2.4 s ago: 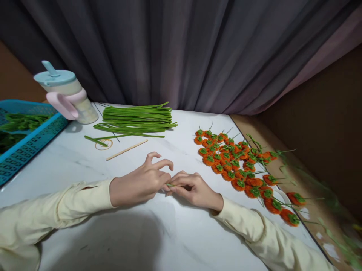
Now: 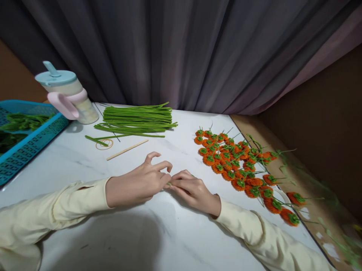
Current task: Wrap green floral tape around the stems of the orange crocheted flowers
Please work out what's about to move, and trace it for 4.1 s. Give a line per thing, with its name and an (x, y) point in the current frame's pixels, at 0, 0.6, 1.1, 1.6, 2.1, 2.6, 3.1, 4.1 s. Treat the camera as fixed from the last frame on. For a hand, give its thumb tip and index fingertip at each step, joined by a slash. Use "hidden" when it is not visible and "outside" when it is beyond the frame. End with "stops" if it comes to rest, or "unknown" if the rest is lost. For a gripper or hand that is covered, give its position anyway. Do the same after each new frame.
green taped flower stem: (169, 184) (170, 183) (172, 181) (171, 179) (171, 181) (176, 179) (165, 190) hidden
left hand: (159, 179)/(162, 187) (165, 182)/(163, 188) (168, 179)/(163, 187) (166, 177)/(161, 186) (163, 181)/(163, 186) (168, 180)/(162, 186) (165, 181)/(165, 189) (178, 189)/(169, 198)
right hand: (173, 188)/(167, 190) (173, 190)/(167, 189) (174, 189)/(168, 188) (177, 188)/(169, 185) (176, 187)/(169, 185) (174, 187)/(168, 186) (168, 190)/(164, 193) (171, 198)/(177, 202)

